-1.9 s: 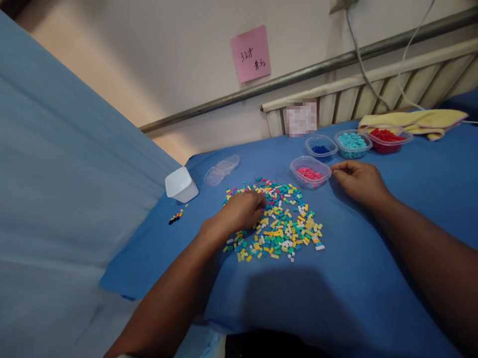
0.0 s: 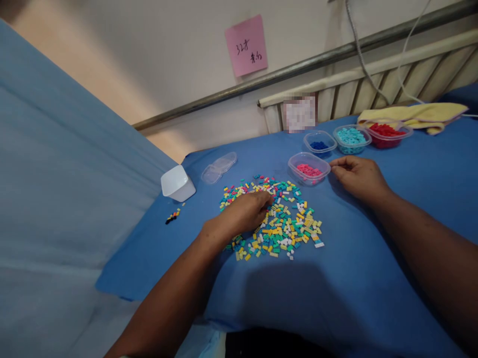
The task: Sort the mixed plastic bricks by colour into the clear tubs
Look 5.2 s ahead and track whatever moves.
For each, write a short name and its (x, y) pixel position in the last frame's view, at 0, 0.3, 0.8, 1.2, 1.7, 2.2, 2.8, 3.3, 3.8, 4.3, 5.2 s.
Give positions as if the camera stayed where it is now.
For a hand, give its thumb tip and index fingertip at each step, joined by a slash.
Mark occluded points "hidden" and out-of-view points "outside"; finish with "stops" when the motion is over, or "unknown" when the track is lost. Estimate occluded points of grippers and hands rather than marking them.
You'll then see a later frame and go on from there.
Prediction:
left hand: (262, 210)/(268, 210) (264, 194)/(269, 196) (285, 177)/(291, 179) (266, 201)/(270, 202) (267, 200)/(270, 201) (274, 186)/(276, 187) (274, 186)/(276, 188) (272, 186)/(275, 188) (276, 191)/(281, 192) (276, 193)/(278, 194) (288, 166)/(295, 163)

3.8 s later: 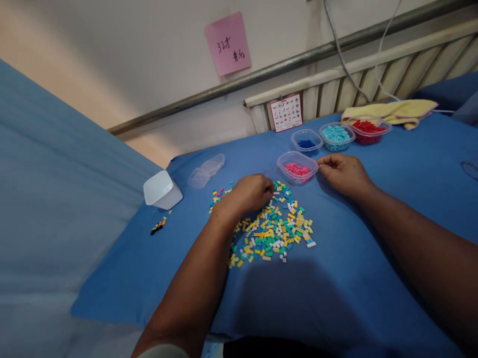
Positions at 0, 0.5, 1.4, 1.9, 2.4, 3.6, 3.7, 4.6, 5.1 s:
left hand: (267, 193)/(272, 193) (267, 195)/(269, 196) (278, 168)/(284, 164) (217, 211)/(222, 210) (218, 221)/(223, 221) (240, 214)/(245, 217) (239, 213)/(245, 216) (284, 166)/(290, 167) (249, 171)/(254, 171)

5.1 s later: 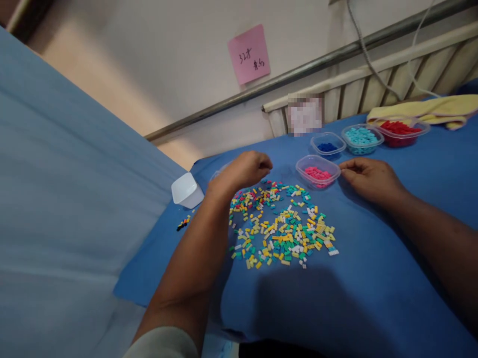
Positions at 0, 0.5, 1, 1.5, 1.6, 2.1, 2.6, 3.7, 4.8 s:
left hand: (267, 173)/(272, 173) (268, 198)/(273, 199) (263, 195)/(269, 196) (267, 199)/(270, 203) (266, 199)/(268, 201) (265, 208)/(269, 210) (297, 172)/(304, 172) (272, 188)/(274, 190) (269, 182)/(276, 182)

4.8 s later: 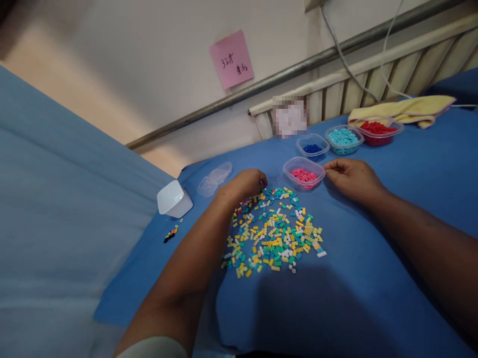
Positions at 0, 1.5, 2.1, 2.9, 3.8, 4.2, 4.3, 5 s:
left hand: (259, 187)/(266, 187) (269, 193)/(276, 193) (255, 182)/(259, 181) (261, 177)/(265, 177) (244, 207)/(249, 205) stops

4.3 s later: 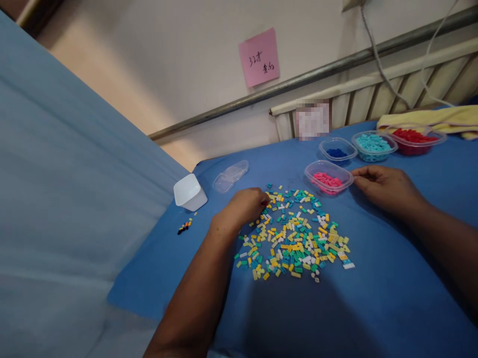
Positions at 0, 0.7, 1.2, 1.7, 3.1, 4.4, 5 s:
left hand: (261, 206)/(266, 208) (261, 204)/(268, 205) (258, 203)/(263, 202) (313, 165)/(321, 168) (245, 215)/(246, 213) (269, 197)/(273, 197) (293, 166)/(301, 166)

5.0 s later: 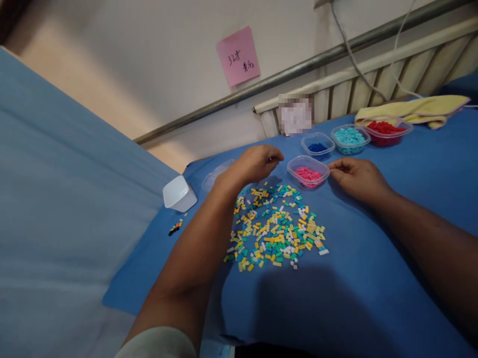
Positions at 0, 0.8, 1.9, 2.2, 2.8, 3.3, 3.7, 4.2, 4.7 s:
clear tub of pink bricks: (308, 172) (308, 172) (308, 172) (308, 172) (308, 172) (308, 172) (308, 172) (306, 174) (294, 162)
left hand: (275, 164)/(282, 163) (229, 200)/(234, 199) (238, 193)/(237, 193) (239, 193)/(237, 193) (239, 198)/(241, 198) (296, 165)/(302, 160) (259, 178)/(263, 174) (244, 196)/(246, 186) (251, 198)/(259, 189)
right hand: (331, 171)/(327, 171) (331, 173)/(329, 173) (332, 172)/(329, 172) (332, 173)/(328, 173) (331, 172)/(328, 172) (331, 171)/(326, 170) (331, 170)/(327, 168) (324, 185)/(316, 179) (301, 172)/(297, 169)

